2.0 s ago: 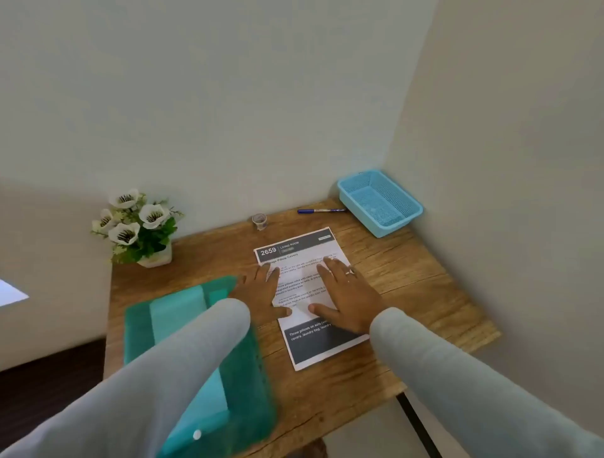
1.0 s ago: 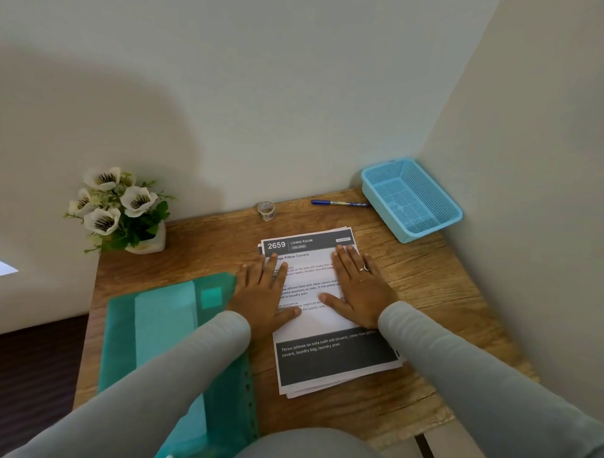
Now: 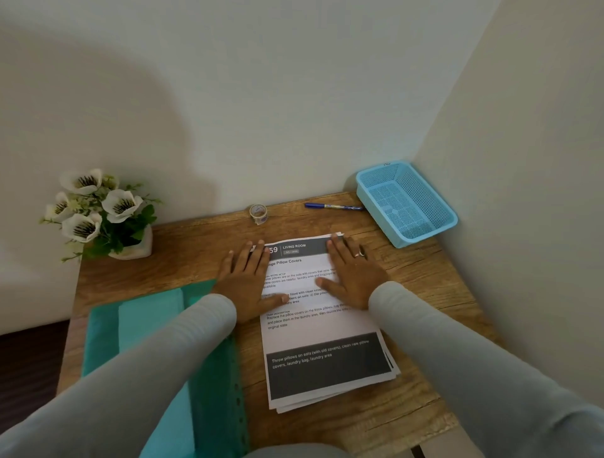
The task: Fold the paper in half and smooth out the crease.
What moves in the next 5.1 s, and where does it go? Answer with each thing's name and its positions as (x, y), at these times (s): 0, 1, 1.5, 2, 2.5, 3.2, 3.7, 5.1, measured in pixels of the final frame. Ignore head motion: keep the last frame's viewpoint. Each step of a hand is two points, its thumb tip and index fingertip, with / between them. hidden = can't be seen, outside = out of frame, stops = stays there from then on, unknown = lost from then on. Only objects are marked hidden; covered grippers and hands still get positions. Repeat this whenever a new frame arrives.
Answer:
printed paper sheet (2659): (313, 314) (314, 317) (314, 324) (310, 336) (310, 331) (311, 330) (326, 332) (324, 330)
left hand: (289, 295)/(267, 247) (287, 283)/(267, 228) (288, 267)/(291, 253) (299, 306)/(303, 283) (290, 294)/(283, 261) (287, 293)/(278, 259) (328, 293)/(326, 265) (288, 296)/(289, 259)
right hand: (317, 277)/(330, 239) (346, 255)/(345, 248) (351, 268)/(351, 258) (321, 310)/(324, 277) (313, 308)/(322, 273) (334, 291)/(339, 272) (355, 291)/(362, 270) (342, 303)/(353, 257)

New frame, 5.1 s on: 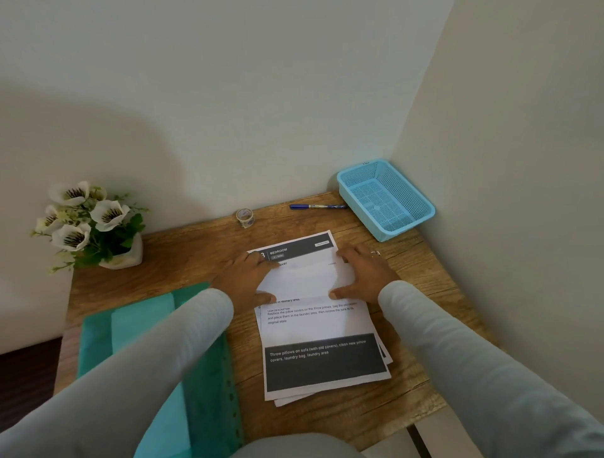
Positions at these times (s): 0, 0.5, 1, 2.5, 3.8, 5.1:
printed paper sheet (2659): (313, 324) (315, 327) (310, 313) (323, 310) (313, 309) (317, 296)
left hand: (277, 294)/(276, 259) (277, 293)/(280, 266) (292, 291)/(286, 283) (308, 295)/(310, 267) (284, 300)/(277, 266) (290, 300)/(294, 288)
right hand: (330, 297)/(338, 252) (335, 290)/(337, 266) (319, 292)/(329, 281) (344, 297)/(353, 273) (339, 299)/(350, 267) (344, 299)/(342, 288)

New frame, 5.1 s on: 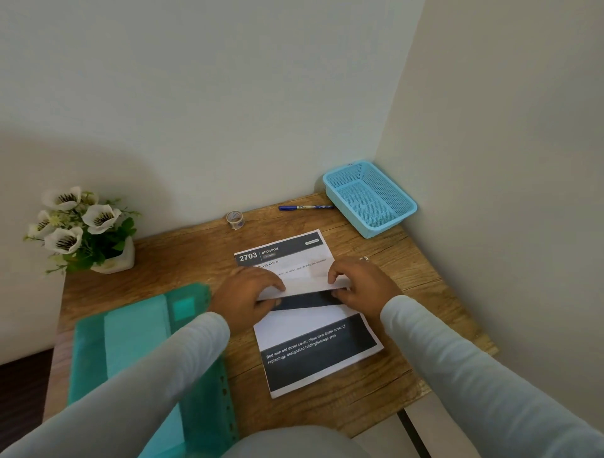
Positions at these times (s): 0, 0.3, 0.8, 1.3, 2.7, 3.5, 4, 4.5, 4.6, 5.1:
printed paper sheet (2659): (306, 292) (301, 297) (295, 294) (294, 295) (296, 294) (297, 281) (293, 269) (281, 256) (283, 256) (297, 250)
left hand: (280, 296)/(284, 285) (289, 305)/(288, 282) (274, 301)/(263, 267) (275, 302)/(262, 268) (268, 301)/(256, 268) (277, 267)/(281, 261) (288, 223)/(291, 231) (239, 207)/(253, 217) (238, 212)/(250, 220) (299, 237)/(303, 235)
right hand: (332, 293)/(330, 283) (317, 306)/(319, 280) (317, 298)/(331, 268) (316, 300)/(328, 269) (327, 300)/(340, 268) (315, 269)/(315, 255) (292, 239)/(303, 256) (327, 256)/(330, 270) (332, 252)/(334, 265) (308, 224)/(304, 226)

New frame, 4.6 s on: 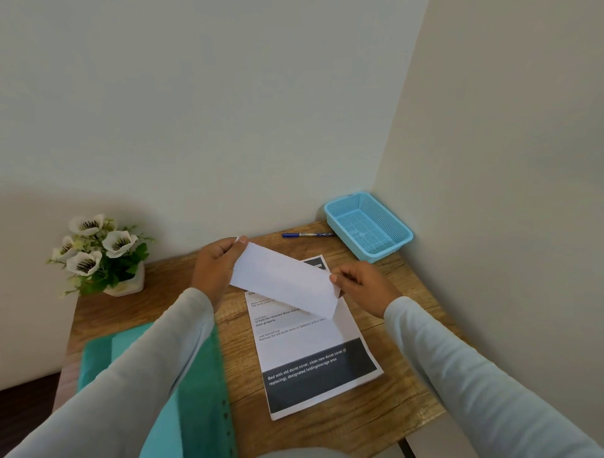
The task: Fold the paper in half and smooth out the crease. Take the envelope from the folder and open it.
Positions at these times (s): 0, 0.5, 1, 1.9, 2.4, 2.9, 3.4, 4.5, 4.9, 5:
printed paper sheet (2659): (286, 280) (299, 273) (296, 274) (302, 283) (302, 299) (323, 319) (322, 322) (323, 315) stops
left hand: (245, 238)/(256, 246) (301, 262)/(305, 259) (287, 248)/(285, 244) (277, 236)/(284, 241) (263, 267)/(261, 272) (289, 305)/(293, 295) (296, 317)/(293, 290) (264, 328)/(258, 290) (170, 408)/(181, 379) (159, 440)/(173, 407)
right hand: (332, 277)/(334, 289) (309, 249)/(305, 252) (316, 244)/(311, 247) (312, 266)/(325, 283) (341, 288)/(349, 302) (362, 304)/(362, 301) (317, 319)/(324, 290) (330, 339)/(353, 308) (227, 417)/(250, 379) (204, 447)/(222, 411)

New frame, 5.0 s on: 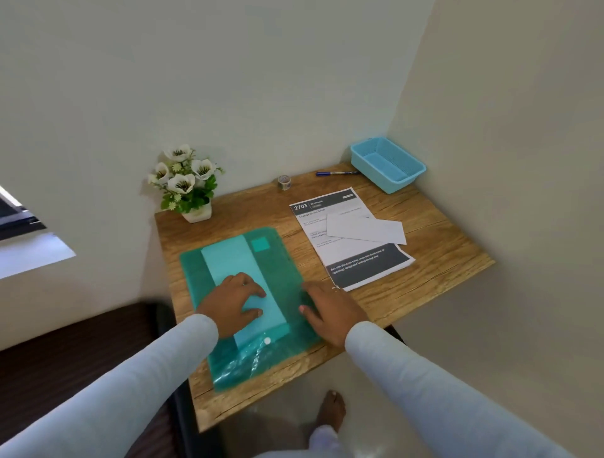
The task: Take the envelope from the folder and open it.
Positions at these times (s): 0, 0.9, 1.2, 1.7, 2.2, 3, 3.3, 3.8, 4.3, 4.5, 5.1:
left hand: (262, 309)/(264, 291) (254, 345)/(262, 300) (264, 358)/(261, 300) (251, 359)/(266, 323) (263, 359)/(261, 331) (238, 374)/(269, 321) (241, 354)/(260, 329) (247, 329)/(254, 326) (248, 325)/(255, 323) (248, 325)/(255, 322) (254, 353)/(256, 314)
right hand: (301, 306)/(304, 289) (288, 341)/(281, 336) (274, 367)/(297, 363) (289, 371)/(289, 347) (288, 378)/(287, 338) (289, 381)/(291, 352) (290, 380)/(291, 351) (282, 356)/(273, 326) (291, 364)/(276, 339) stops

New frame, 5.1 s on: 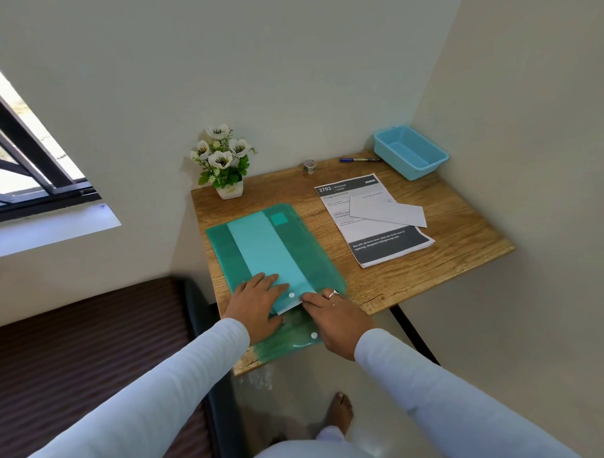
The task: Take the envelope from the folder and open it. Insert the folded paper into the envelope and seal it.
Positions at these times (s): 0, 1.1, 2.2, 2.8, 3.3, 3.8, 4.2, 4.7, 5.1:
printed paper sheet (2659): (387, 212) (387, 212) (387, 212) (387, 212) (387, 212) (387, 212) (387, 212) (387, 212) (398, 192)
white envelope: (270, 262) (285, 273) (314, 253) (336, 216) (325, 190) (324, 180) (320, 191) (310, 188) (305, 192)
left hand: (283, 313)/(285, 280) (282, 313)/(286, 280) (284, 312)/(282, 282) (303, 210)/(315, 210) (315, 195)/(312, 181) (321, 190)/(315, 178) (320, 194)/(317, 187) (356, 208)/(350, 199) (340, 206)/(344, 200)
right hand: (320, 325)/(303, 300) (318, 306)/(314, 307) (337, 236)/(329, 219) (359, 214)/(354, 203) (357, 202)/(367, 178) (363, 190)/(364, 190) (361, 202)/(362, 199) (359, 200)/(352, 199) (369, 215)/(371, 190)

